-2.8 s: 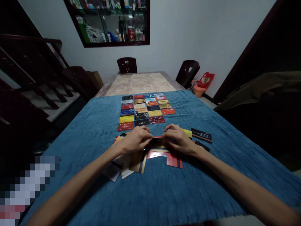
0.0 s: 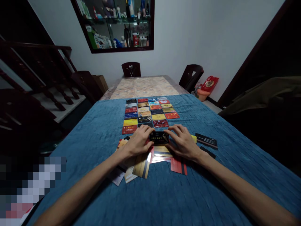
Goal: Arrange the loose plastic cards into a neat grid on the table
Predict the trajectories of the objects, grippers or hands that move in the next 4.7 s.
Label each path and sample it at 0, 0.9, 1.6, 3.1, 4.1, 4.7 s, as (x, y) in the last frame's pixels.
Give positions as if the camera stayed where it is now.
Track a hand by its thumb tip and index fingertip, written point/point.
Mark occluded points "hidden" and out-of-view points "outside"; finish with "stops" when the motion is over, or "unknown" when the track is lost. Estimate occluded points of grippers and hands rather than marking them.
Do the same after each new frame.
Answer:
black card with gold markings: (159, 137) (151, 128) (146, 121) stops
left hand: (152, 142)/(156, 132) (144, 132)/(148, 125) (141, 124)/(143, 120) (140, 122)/(143, 123) (142, 122)/(145, 123) (147, 132)/(150, 131)
right hand: (166, 142)/(163, 131) (157, 131)/(154, 121) (151, 123)/(149, 119) (151, 122)/(150, 120) (156, 121)/(153, 119) (158, 129)/(155, 128)

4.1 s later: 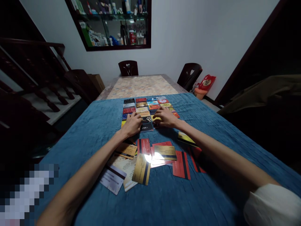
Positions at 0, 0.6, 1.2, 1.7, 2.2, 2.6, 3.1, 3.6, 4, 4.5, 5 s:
yellow card: (185, 137) hidden hidden (186, 137) (188, 138) (188, 138) (181, 133) (178, 132) (178, 132) stops
left hand: (141, 123)/(143, 124) (146, 134)/(150, 133) (172, 158)/(173, 155) (198, 169)/(194, 162) (184, 144)/(185, 141) (183, 141)/(182, 141) (171, 133)/(177, 134) (166, 133)/(175, 130) (166, 133)/(176, 130) stops
right hand: (155, 122)/(153, 120) (158, 130)/(155, 129) (179, 145)/(175, 144) (198, 146)/(191, 144) (192, 143)/(190, 139) (192, 143)/(190, 140) (191, 135)/(185, 134) (188, 134)/(184, 132) (189, 133)/(183, 127) stops

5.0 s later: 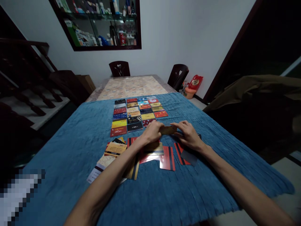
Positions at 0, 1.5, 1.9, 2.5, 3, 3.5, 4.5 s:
yellow card: (168, 130) (168, 130) (168, 129) (169, 129) (169, 129) (168, 131) (164, 120)
left hand: (157, 131)/(164, 130) (158, 130)/(164, 130) (159, 129)/(165, 127) (160, 129)/(164, 126) (160, 132)/(164, 128) (160, 134)/(163, 129) (159, 127)/(161, 120)
right hand: (175, 132)/(169, 124) (174, 131)/(171, 125) (175, 132)/(169, 123) (175, 132)/(170, 123) (175, 132)/(171, 123) (174, 133)/(169, 124) (171, 123)/(166, 115)

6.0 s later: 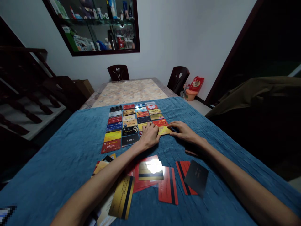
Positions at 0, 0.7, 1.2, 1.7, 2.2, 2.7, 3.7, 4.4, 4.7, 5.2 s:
black card with white text: hidden hidden hidden hidden hidden hidden (192, 149) (184, 148) (179, 148) (178, 146)
left hand: (159, 135)/(159, 133) (160, 135)/(159, 135) (160, 135)/(159, 136) (159, 136)/(160, 135) (158, 136)/(160, 136) (167, 143)/(169, 139) (173, 153)/(173, 154) (173, 150)/(172, 147) (173, 148)/(173, 145) (173, 146)/(174, 149)
right hand: (169, 134)/(166, 129) (169, 134)/(166, 129) (169, 134)/(166, 129) (168, 134)/(167, 130) (168, 133)/(167, 130) (178, 137)/(176, 132) (196, 154)/(189, 145) (186, 145)/(182, 143) (182, 144)/(178, 144) (180, 144)/(179, 145)

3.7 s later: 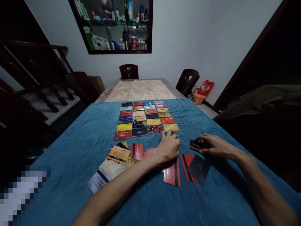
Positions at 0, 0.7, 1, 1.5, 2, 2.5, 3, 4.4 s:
black card with white text: (196, 146) (189, 143) (184, 142) (183, 140) (183, 143) (184, 143) (183, 143) (177, 136)
left hand: (178, 146)/(178, 147) (178, 143)/(178, 141) (179, 141)/(179, 139) (179, 140)/(179, 143) (174, 144)/(176, 147) (174, 145)/(177, 147) (176, 149)/(176, 142) (167, 138)/(169, 134)
right hand: (200, 150)/(194, 142) (191, 140)/(187, 139) (187, 139)/(184, 139) (185, 138)/(184, 140) (185, 149)/(182, 139) (185, 151)/(182, 139) (185, 151)/(183, 141) (182, 142)/(178, 131)

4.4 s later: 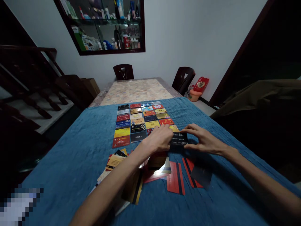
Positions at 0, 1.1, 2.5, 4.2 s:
black card with white text: (178, 139) (134, 118) (123, 104) (123, 107)
left hand: (168, 143)/(170, 138) (129, 124)/(131, 119) (119, 107)/(120, 104) (119, 111)/(123, 108)
right hand: (183, 146)/(178, 134) (141, 125)/(138, 116) (129, 106)/(126, 102) (128, 108)/(126, 106)

